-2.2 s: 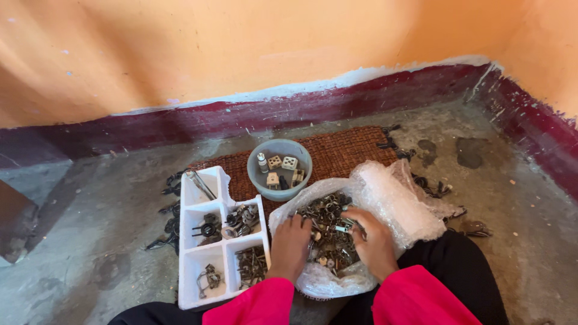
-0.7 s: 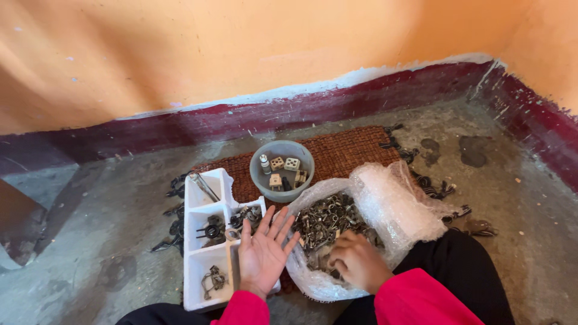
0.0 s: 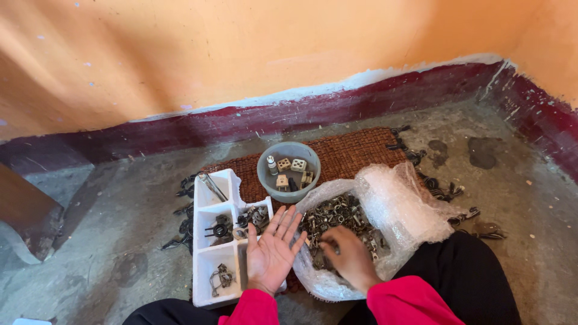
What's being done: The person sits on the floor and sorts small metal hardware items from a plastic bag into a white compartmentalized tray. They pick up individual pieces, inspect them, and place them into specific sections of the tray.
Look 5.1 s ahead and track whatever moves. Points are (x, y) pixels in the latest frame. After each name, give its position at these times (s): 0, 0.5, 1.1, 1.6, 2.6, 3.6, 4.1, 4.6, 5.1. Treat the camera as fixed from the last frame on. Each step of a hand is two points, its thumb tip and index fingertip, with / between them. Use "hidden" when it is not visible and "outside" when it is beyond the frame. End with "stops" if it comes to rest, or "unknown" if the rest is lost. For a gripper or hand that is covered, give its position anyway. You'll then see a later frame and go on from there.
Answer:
short dark metal pin: hidden hidden hidden (333, 234) (276, 259) stops
slim dark metal screw: hidden hidden hidden hidden hidden (342, 231) (310, 244) (272, 259) (272, 259)
right hand: (322, 247)/(324, 242) (350, 223)/(355, 220) (332, 234)/(331, 226) (342, 238)/(333, 230) (351, 230)/(349, 222) (350, 228)/(342, 230) (302, 235)/(298, 234) (343, 228)/(340, 219) (329, 234)/(336, 222)

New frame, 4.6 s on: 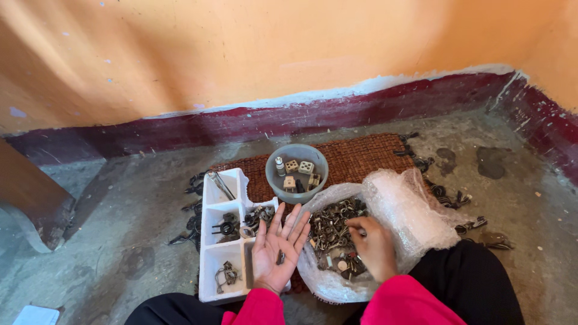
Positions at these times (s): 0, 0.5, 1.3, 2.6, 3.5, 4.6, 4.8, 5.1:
silver metal screw: hidden hidden (346, 223) (282, 237) (278, 247) stops
right hand: (349, 231)/(346, 222) (334, 236)/(342, 225) (352, 226)/(346, 214) (299, 245)/(295, 239) (340, 229)/(343, 218) (347, 228)/(346, 222) (355, 228)/(349, 227) (360, 228)/(350, 236)

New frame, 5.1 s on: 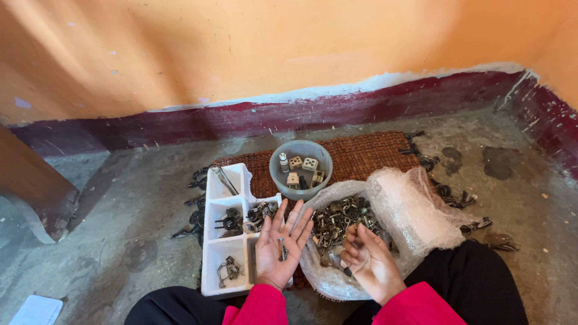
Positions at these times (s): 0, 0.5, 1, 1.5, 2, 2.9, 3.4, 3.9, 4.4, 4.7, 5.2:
small dark metal screw: (356, 229) (346, 232) (277, 252) hidden hidden hidden hidden hidden hidden hidden hidden
left hand: (266, 216)/(287, 200) (266, 216)/(287, 200) (264, 216)/(287, 201) (265, 217)/(289, 204) (264, 217)/(286, 206) (264, 218)/(283, 203) (272, 211)/(295, 197) (320, 222)/(331, 215) (305, 222)/(325, 205) (247, 227)/(263, 217) (259, 236)/(272, 227)
right hand: (363, 227)/(353, 235) (347, 230)/(339, 239) (307, 240)/(309, 238) (347, 238)/(347, 218) (343, 263)/(332, 248) (336, 249)/(336, 239) (351, 244)/(345, 235) (349, 242)/(348, 224) (350, 244)/(346, 229) (350, 246)/(345, 236) (351, 244)/(344, 228)

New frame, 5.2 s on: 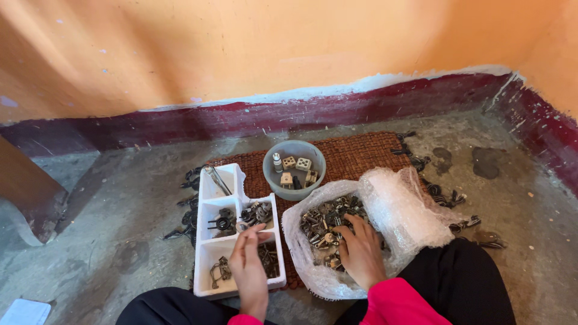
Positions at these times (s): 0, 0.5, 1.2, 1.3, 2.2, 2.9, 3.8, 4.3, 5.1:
left hand: (251, 235)/(265, 227) (318, 235)/(323, 219) (316, 229)/(320, 221) (317, 228)/(320, 221) (313, 234)/(316, 225) (222, 256)/(225, 243) (301, 245)/(305, 232) stops
right hand: (343, 243)/(336, 227) (346, 242)/(346, 238) (334, 238)/(329, 222) (335, 239)/(329, 224) (345, 230)/(341, 219) (352, 226)/(348, 216) (331, 248)/(322, 227) (345, 239)/(338, 230) (336, 250)/(329, 233)

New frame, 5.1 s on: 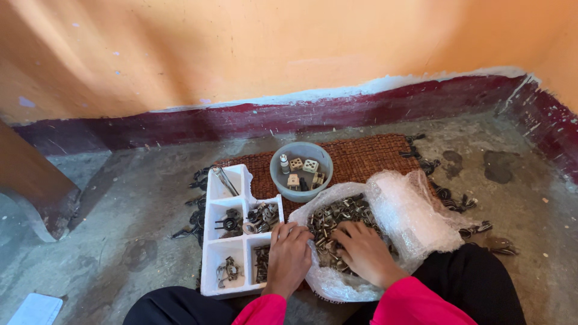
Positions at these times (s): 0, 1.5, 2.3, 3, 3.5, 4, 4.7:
left hand: (305, 246)/(311, 237) (305, 244)/(310, 237) (305, 245)/(310, 238) (305, 244)/(310, 234) (283, 222)/(291, 205) (271, 221)/(300, 211) (292, 224)/(320, 218)
right hand: (342, 252)/(335, 235) (358, 237)/(352, 225) (343, 245)/(349, 225) (349, 242)/(350, 230) (338, 240)/(346, 232) (336, 241)/(342, 235) (341, 239)/(335, 233)

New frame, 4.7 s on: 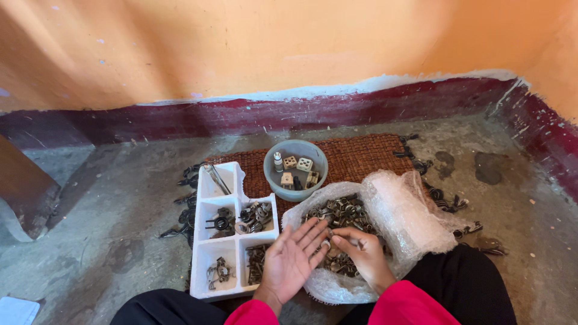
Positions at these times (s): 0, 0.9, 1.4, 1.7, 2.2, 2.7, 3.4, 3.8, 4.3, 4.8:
brass plug pin: (330, 232) (323, 237) (280, 244) (282, 246) (293, 237) (295, 236) (294, 235) (283, 243) (294, 250) (298, 243)
brass plug pin: hidden hidden hidden hidden (336, 232) (336, 236) (303, 254) (281, 268) (287, 269) (289, 248)
left hand: (287, 224)/(316, 218) (312, 238)/(318, 232) (272, 225)/(294, 210) (273, 226)/(287, 207) (265, 224)/(287, 209) (267, 223)/(293, 210) (271, 223)/(298, 211) (265, 220)/(290, 205) (288, 231)/(301, 217) (287, 229)/(298, 224)
right hand: (336, 239)/(330, 233) (352, 229)/(346, 234) (340, 234)/(339, 228) (333, 240)/(335, 233) (344, 233)/(333, 224) (342, 236)/(335, 226) (311, 248)/(303, 237) (331, 234)/(328, 224) (326, 232)/(327, 226) (344, 231)/(337, 230)

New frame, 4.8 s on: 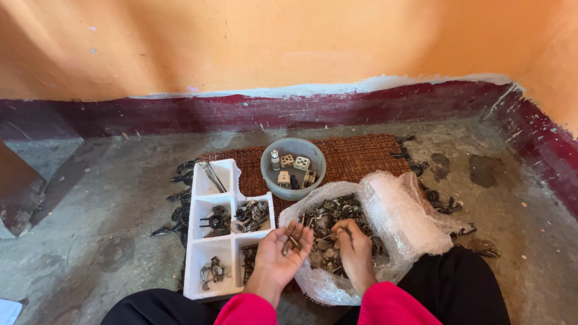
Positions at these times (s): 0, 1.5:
brass plug pin: (294, 242) (275, 250)
brass plug pin: (285, 247) (270, 251)
thin metal pin: (350, 236) (265, 248)
left hand: (283, 228)/(295, 222) (264, 226)/(275, 206)
right hand: (340, 230)/(334, 229) (312, 267)/(315, 255)

